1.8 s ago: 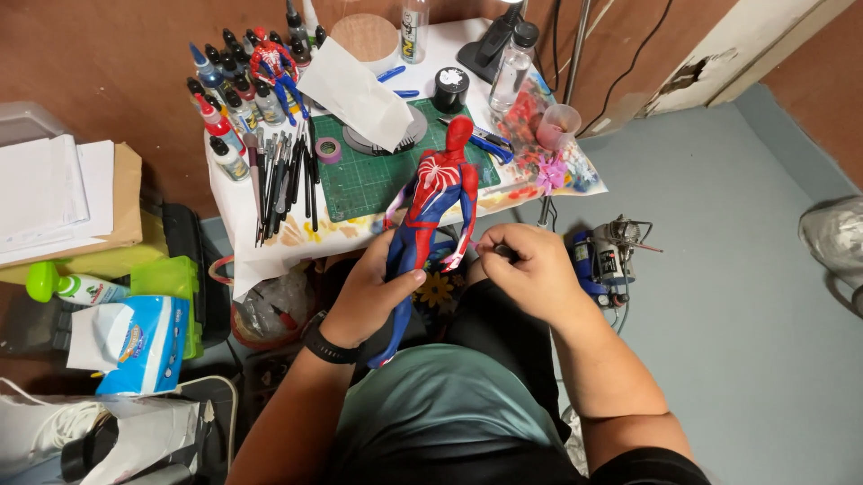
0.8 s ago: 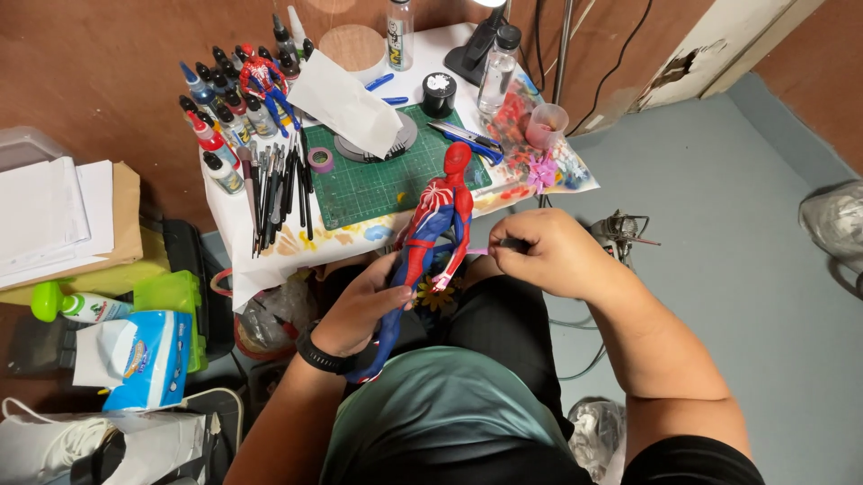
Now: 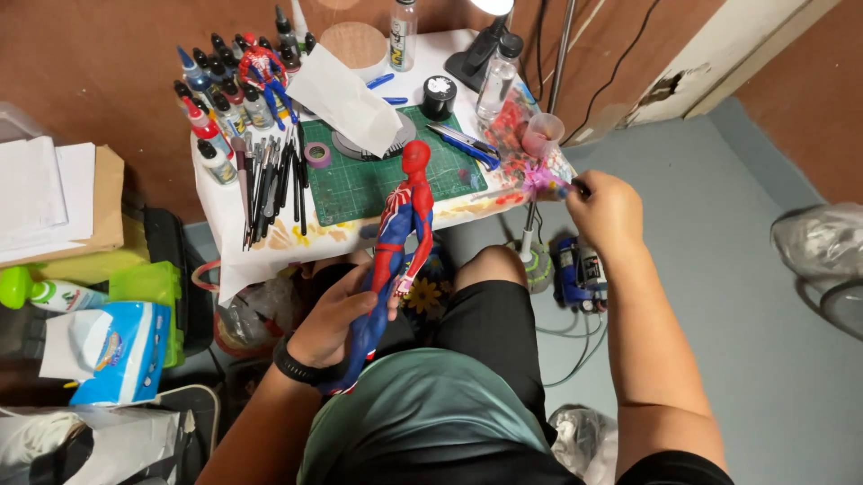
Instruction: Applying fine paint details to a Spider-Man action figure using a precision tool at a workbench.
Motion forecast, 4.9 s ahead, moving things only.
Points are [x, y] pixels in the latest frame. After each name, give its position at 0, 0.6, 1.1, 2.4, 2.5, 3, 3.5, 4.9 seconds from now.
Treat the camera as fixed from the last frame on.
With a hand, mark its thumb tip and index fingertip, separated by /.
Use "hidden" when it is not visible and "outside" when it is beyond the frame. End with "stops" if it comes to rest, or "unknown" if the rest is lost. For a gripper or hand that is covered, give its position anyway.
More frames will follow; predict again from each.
large Spider-Man action figure: [391, 248] [396, 253] [398, 252] [423, 270] [423, 271] [423, 269] [420, 264] [391, 246]
thin black detail brush: [577, 186] [541, 188] [552, 195] [474, 287] [472, 287] [466, 285] [453, 280] [529, 199]
left hand: [383, 295]/[398, 278] [375, 294]/[419, 274] [379, 292]/[415, 274] [404, 302]/[432, 293] [404, 303]/[430, 294] [405, 302]/[434, 294] [397, 291]/[434, 296] [360, 283]/[418, 271]
right hand: [573, 191]/[576, 186] [543, 199]/[552, 197] [543, 198]/[548, 194] [456, 262]/[454, 260] [454, 257]/[450, 256] [463, 254]/[456, 256] [460, 253]/[452, 248] [518, 204]/[514, 203]

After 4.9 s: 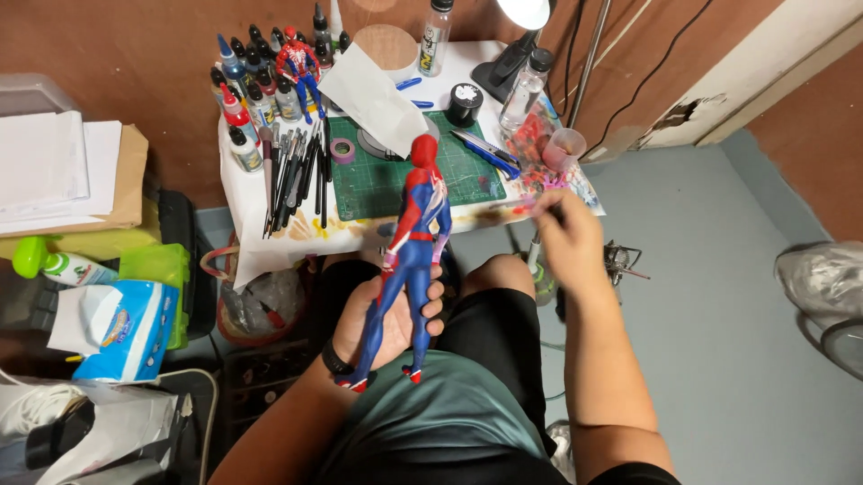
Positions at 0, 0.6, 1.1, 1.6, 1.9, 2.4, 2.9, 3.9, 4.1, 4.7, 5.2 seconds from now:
large Spider-Man action figure: [415, 245] [404, 240] [407, 237] [415, 236] [417, 236] [430, 255] [426, 262] [436, 267] [440, 269] [448, 269] [452, 268]
thin black detail brush: [552, 210] [576, 188] [590, 192] [605, 198] [591, 210] [626, 255] [578, 277] [539, 280] [516, 279] [516, 281] [500, 287]
left hand: [382, 278]/[438, 272] [367, 282]/[443, 279] [369, 277]/[448, 275] [374, 277]/[454, 275] [375, 277]/[456, 276] [433, 305]/[418, 240] [440, 305]/[391, 240] [445, 301]/[395, 247] [447, 300]/[402, 253] [445, 302]/[405, 265] [451, 298]/[408, 265]
right hand: [540, 214]/[537, 214] [561, 195]/[568, 204] [587, 189]/[583, 205] [599, 184]/[593, 199] [582, 196]/[577, 192] [661, 234]/[619, 230] [638, 257]/[593, 253] [517, 266]/[516, 263] [490, 266]/[497, 263] [503, 268]/[501, 274] [490, 271]/[488, 278]

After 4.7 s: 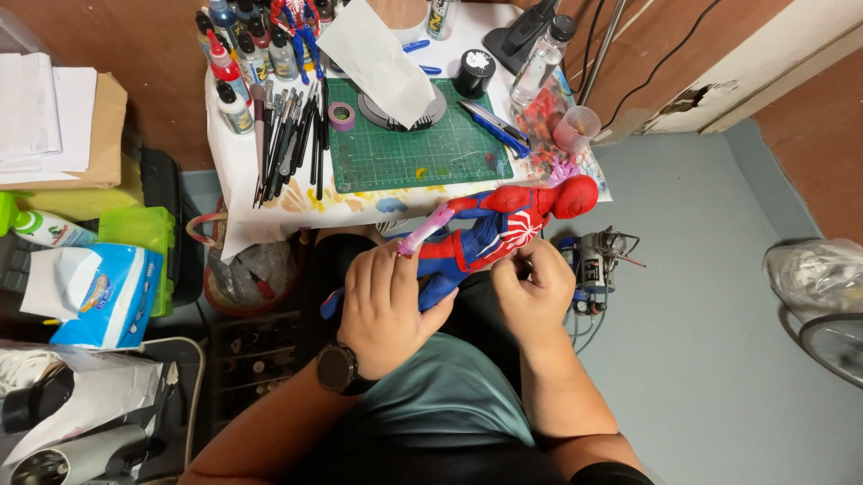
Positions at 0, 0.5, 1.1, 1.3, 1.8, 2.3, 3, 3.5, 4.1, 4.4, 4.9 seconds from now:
large Spider-Man action figure: [456, 251] [459, 249] [458, 246] [460, 246] [430, 227] [428, 227] [433, 231] [405, 202] [440, 221] [440, 237] [450, 236]
thin black detail brush: [522, 265] [506, 271] [491, 279] [489, 283] [585, 211] [592, 186] [609, 214] [572, 225] [547, 216] [511, 238] [499, 225]
left hand: [451, 286]/[411, 244] [457, 281]/[413, 243] [455, 280]/[414, 240] [455, 279]/[416, 239] [433, 261]/[388, 216] [434, 261]/[388, 213] [440, 271]/[396, 214] [362, 254]/[449, 231] [386, 256]/[473, 273] [402, 259]/[476, 284] [395, 268]/[483, 295]
right hand: [510, 251]/[507, 257] [496, 254]/[494, 261] [483, 259]/[486, 265] [476, 263]/[480, 264] [569, 201]/[564, 212] [578, 182]/[575, 189] [592, 199]/[591, 203] [556, 224]/[553, 221] [552, 222]/[541, 206] [513, 242]/[498, 233] [501, 225]/[491, 217]

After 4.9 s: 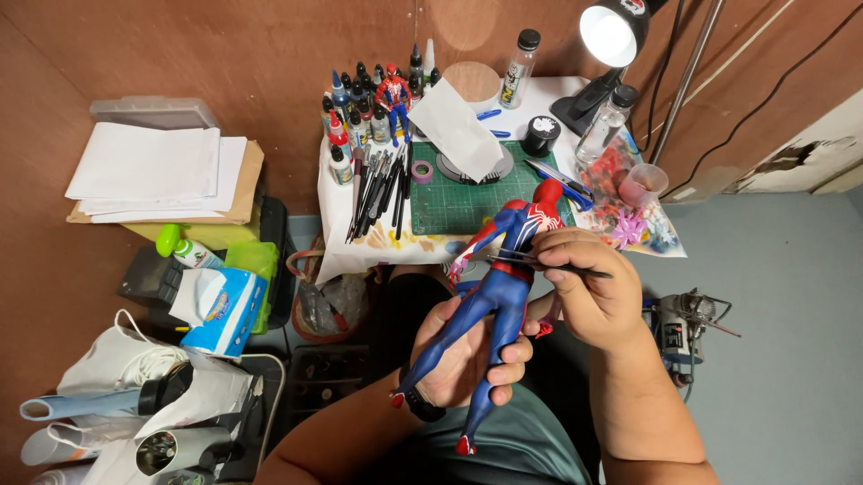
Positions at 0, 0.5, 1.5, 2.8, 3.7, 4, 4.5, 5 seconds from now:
large Spider-Man action figure: [508, 275] [509, 277] [513, 281] [519, 287] [520, 287] [519, 287] [495, 267] [490, 266]
thin black detail brush: [553, 267] [549, 266] [558, 260] [579, 249] [578, 250] [574, 251] [569, 257] [539, 250]
left hand: [459, 299]/[537, 331] [458, 301]/[537, 332] [464, 306]/[538, 337] [469, 308]/[543, 343] [468, 307]/[541, 341] [469, 307]/[541, 341] [455, 298]/[513, 311] [463, 305]/[502, 304]
right hand: [554, 266]/[545, 259] [552, 266]/[545, 259] [565, 262]/[555, 259] [581, 252]/[570, 248] [579, 252]/[569, 250] [576, 253]/[567, 251] [540, 271]/[535, 260] [502, 263]/[503, 266]

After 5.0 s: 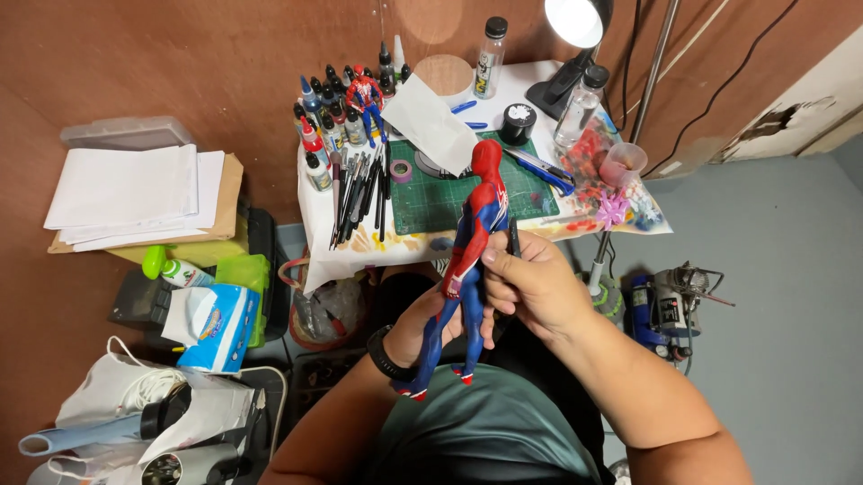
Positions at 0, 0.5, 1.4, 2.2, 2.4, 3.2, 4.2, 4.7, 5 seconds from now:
large Spider-Man action figure: [469, 259] [476, 275] [472, 263] [476, 260] [478, 265] [482, 265] [485, 267] [495, 264] [501, 276]
thin black detail brush: [512, 240] [522, 252] [517, 253] [515, 246] [522, 249] [526, 257] [524, 261] [606, 278] [569, 284]
left hand: [444, 300]/[485, 296] [461, 305]/[486, 284] [438, 293]/[492, 304] [444, 295]/[489, 308] [450, 300]/[486, 306] [443, 292]/[494, 315] [451, 295]/[497, 309] [442, 290]/[520, 311] [455, 301]/[528, 330]
right hand: [478, 255]/[479, 258] [495, 270]/[503, 279] [481, 263]/[477, 262] [486, 256]/[485, 258] [490, 265]/[491, 266] [493, 265]/[488, 259] [487, 273]/[484, 276] [664, 246]/[583, 254] [569, 292]/[562, 272]

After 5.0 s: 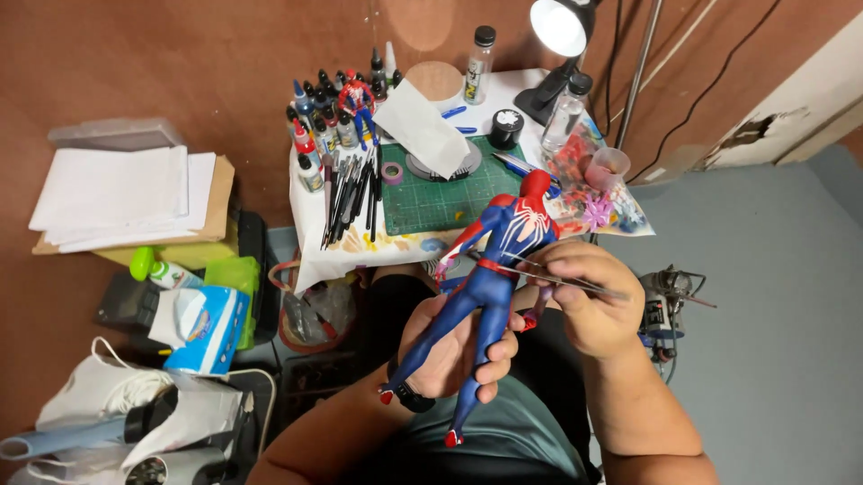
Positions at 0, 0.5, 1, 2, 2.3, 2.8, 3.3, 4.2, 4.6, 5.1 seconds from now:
large Spider-Man action figure: [494, 273] [488, 280] [483, 253] [494, 263] [500, 269] [501, 272] [503, 272] [487, 281] [484, 325] [455, 310]
thin black detail brush: [560, 280] [586, 245] [620, 266] [590, 270] [593, 277] [596, 278] [592, 280] [738, 279] [585, 310] [514, 323]
left hand: [449, 298]/[520, 326] [463, 308]/[518, 314] [493, 302]/[447, 226] [493, 316]/[454, 247] [497, 324]/[462, 252] [496, 325]/[464, 252] [495, 325]/[465, 254] [457, 279]/[451, 259] [459, 310]/[480, 311] [459, 309]/[473, 300]
right hand: [559, 287]/[552, 268] [547, 255]/[557, 255] [593, 258]/[615, 241] [563, 267]/[568, 222] [576, 274]/[560, 231] [574, 279]/[563, 254] [566, 278]/[558, 236] [733, 271]/[723, 256] [555, 298]/[547, 302] [504, 317]/[484, 314]

